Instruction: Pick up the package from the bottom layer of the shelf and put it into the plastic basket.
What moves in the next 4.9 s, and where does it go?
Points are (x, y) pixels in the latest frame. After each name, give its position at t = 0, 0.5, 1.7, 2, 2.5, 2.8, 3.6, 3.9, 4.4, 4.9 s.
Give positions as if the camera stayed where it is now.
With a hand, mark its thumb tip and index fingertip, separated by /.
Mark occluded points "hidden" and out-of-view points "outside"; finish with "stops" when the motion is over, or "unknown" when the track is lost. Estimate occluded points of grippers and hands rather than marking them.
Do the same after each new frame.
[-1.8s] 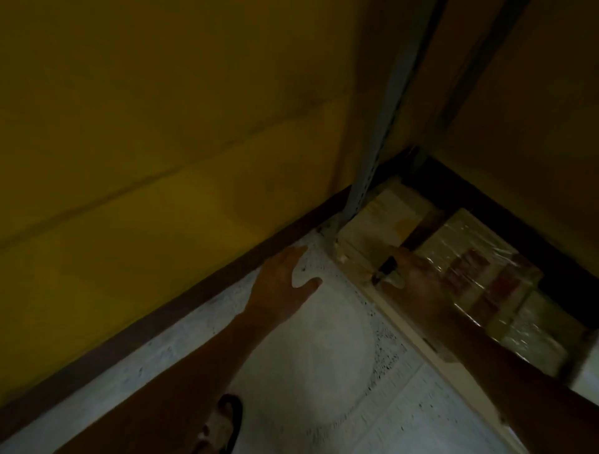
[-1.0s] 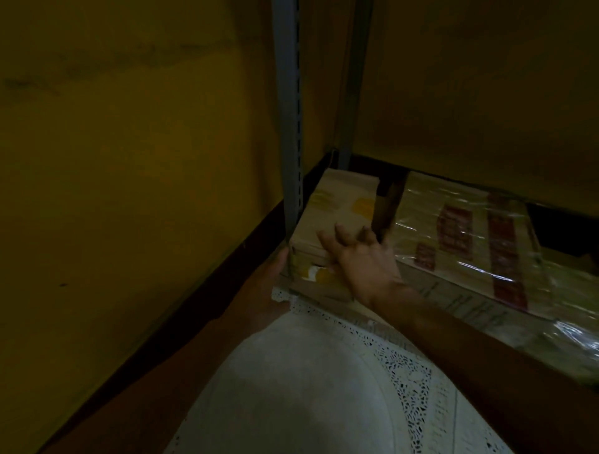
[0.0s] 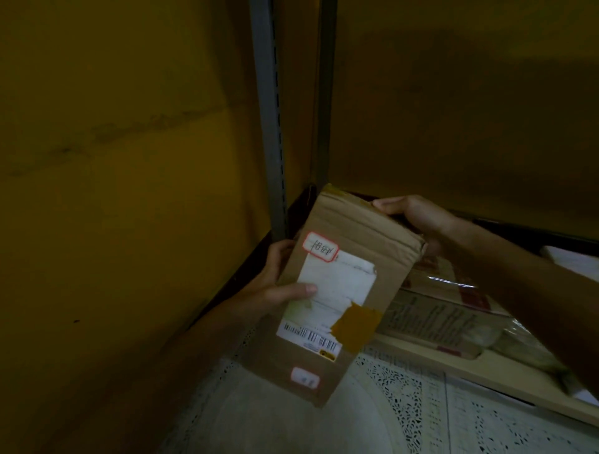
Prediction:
narrow cardboard box with orange tape: (332, 295) (378, 234) hidden hidden hidden hidden hidden hidden hidden hidden
cardboard box with red print: (440, 311) (440, 311) (440, 311) (440, 311) (440, 311) (440, 311) (440, 311) (440, 311) (428, 280) (424, 282)
left hand: (313, 289)/(301, 239) (370, 200)/(370, 197) unknown
right hand: (373, 206)/(362, 207) (443, 174)/(398, 189) unknown

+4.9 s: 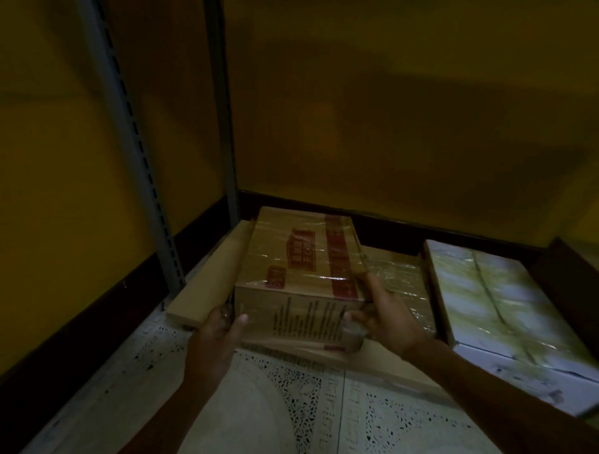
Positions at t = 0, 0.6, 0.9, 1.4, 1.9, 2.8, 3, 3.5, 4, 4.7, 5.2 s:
cardboard box with red print: (299, 276) (305, 239) (281, 273) (295, 276) (268, 281) (254, 270) stops
small tape-wrapped package: (401, 290) (401, 290) (401, 290) (401, 290) (401, 290) (393, 301) (388, 300) (406, 326) (383, 325) (518, 304) outside
left hand: (245, 312)/(245, 310) (273, 301)/(221, 218) (255, 254)/(214, 204) (239, 324)/(208, 254) (206, 296)/(188, 271) (389, 345)/(377, 297) (382, 363)/(380, 304) (396, 364)/(352, 295) (372, 327)/(362, 309) (505, 326)/(451, 270) outside
right hand: (347, 313)/(346, 277) (379, 210)/(389, 206) (386, 200)/(370, 192) (347, 234)/(362, 206) (303, 273)/(319, 245) (394, 346)/(398, 276) (392, 345)/(393, 277) (421, 287)/(401, 302) (396, 301)/(397, 265) (533, 289)/(552, 254) outside

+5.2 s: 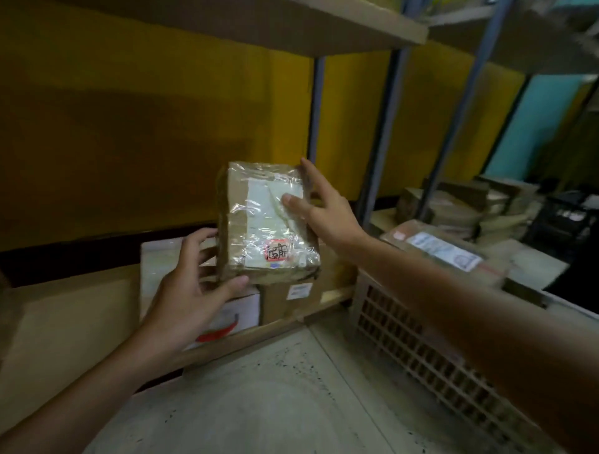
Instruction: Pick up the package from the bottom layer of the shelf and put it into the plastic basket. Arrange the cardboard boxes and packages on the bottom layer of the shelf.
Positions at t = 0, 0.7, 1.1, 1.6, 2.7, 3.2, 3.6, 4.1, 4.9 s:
small tape-wrapped package: (269, 223) outside outside outside hidden hidden hidden hidden hidden
white box with red handle: (192, 286) (192, 286) (192, 286) (192, 286) (192, 286) (162, 290) (136, 306) (110, 320) (119, 280)
left hand: (248, 277)/(225, 230) (570, 306)/(584, 262) (559, 372)/(551, 339) (509, 330)/(509, 303) (91, 365)/(89, 323) (106, 370)/(88, 330) (114, 371)/(90, 327) (69, 397)/(35, 353) (83, 376)/(33, 329)
right hand: (284, 191)/(305, 154) outside outside (553, 296)/(574, 254) (201, 313)/(205, 262) (185, 326)/(181, 295) (177, 355)/(178, 298) (157, 290)/(156, 271) (152, 244)/(175, 208)

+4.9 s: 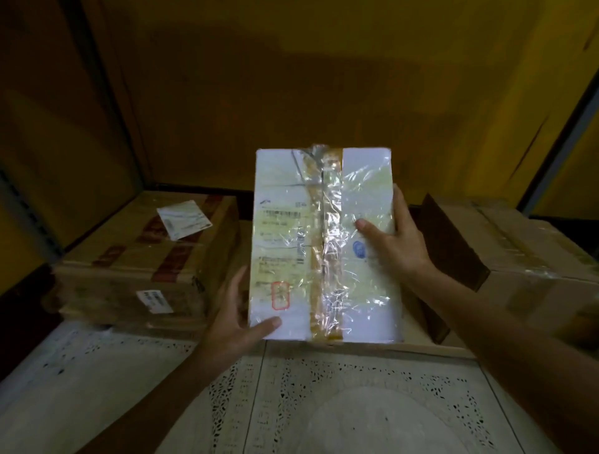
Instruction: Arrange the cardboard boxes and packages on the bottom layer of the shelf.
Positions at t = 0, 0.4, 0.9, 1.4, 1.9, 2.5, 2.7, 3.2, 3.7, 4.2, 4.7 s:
white box with red handle: (324, 245) (316, 285) (264, 268) (244, 267) stops
large plain brown cardboard box: (491, 267) (491, 267) (491, 267) (482, 277) (429, 265) (415, 253) (421, 218) (443, 254) (411, 269) (399, 265) (399, 265)
small brown box with glossy tape: (571, 257) (571, 257) (571, 257) (571, 257) (571, 257) (571, 257) (571, 257) (571, 257) (571, 257) (571, 281) (500, 279)
left hand: (281, 322)/(256, 265) (274, 328)/(267, 291) (266, 309)/(270, 279) (449, 290)/(435, 243) (437, 267)/(423, 235) (376, 314)/(359, 270) (397, 259)/(388, 244) (426, 250)/(377, 194) (406, 284)/(390, 242) (545, 318)/(548, 270) (519, 318)/(468, 273)
right hand: (359, 218)/(386, 184) (338, 275)/(352, 268) (306, 263)/(307, 251) (488, 209)/(504, 181) (479, 283)/(483, 238) (488, 206)/(486, 191) (523, 157)/(506, 154) (476, 185)/(498, 178) (432, 232)/(443, 218) (523, 247)/(533, 228) (529, 310)/(506, 270)

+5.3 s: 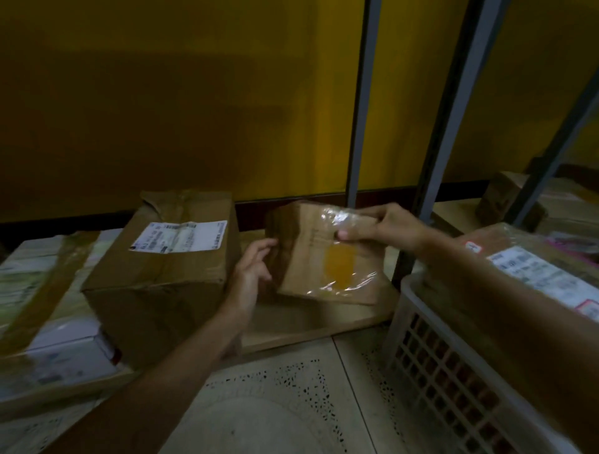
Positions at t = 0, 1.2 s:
small brown box with glossy tape: (326, 253) (288, 246)
left hand: (278, 266)/(279, 236) (305, 303)/(293, 255)
right hand: (342, 236)/(344, 227) (316, 226)/(337, 213)

